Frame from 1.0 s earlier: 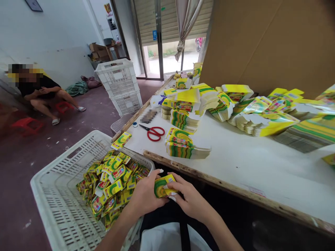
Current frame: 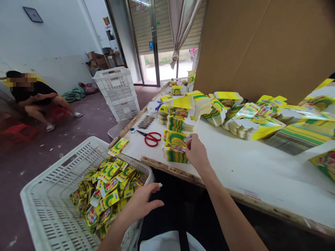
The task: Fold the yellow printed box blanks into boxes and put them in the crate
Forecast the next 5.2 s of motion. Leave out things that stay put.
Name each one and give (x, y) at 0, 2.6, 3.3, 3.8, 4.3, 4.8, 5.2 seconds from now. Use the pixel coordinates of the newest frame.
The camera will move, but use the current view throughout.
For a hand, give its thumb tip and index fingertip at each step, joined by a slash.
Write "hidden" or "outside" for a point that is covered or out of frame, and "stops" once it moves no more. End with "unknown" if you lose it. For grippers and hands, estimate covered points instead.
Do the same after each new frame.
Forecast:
yellow printed box: (176, 139) (169, 182) (175, 191) (175, 192) (171, 197) (170, 193) (172, 193)
left hand: (162, 203)/(161, 186) (163, 178)/(163, 173) (177, 209)/(175, 182) (177, 211)/(179, 188) (173, 210)/(170, 181) (173, 204)/(169, 175) (169, 204)/(169, 177)
right hand: (187, 149)/(186, 139) (171, 190)/(170, 183) (188, 190)/(203, 169) (174, 200)/(172, 175) (182, 205)/(168, 200) (179, 202)/(167, 195) (174, 204)/(168, 182)

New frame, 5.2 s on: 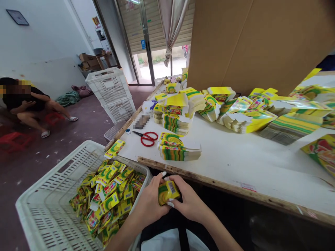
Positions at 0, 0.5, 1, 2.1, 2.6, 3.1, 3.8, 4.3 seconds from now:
yellow printed box: (169, 192) (126, 178) (126, 178) (126, 178) (126, 178) (126, 178) (126, 178) hidden
yellow printed box: (174, 141) (171, 140) (147, 172) (173, 188) (171, 189) (169, 192) (169, 191) hidden
left hand: (167, 203)/(165, 176) (155, 194)/(153, 176) (141, 173)/(153, 162) (177, 208)/(173, 179) (171, 205)/(172, 184) (173, 203)/(168, 181) (168, 202)/(168, 181) (152, 178)/(147, 158)
right hand: (171, 203)/(164, 181) (180, 145)/(178, 139) (162, 184)/(163, 168) (178, 185)/(185, 164) (172, 193)/(169, 174) (181, 200)/(168, 198) (175, 201)/(167, 187) (182, 145)/(177, 139)

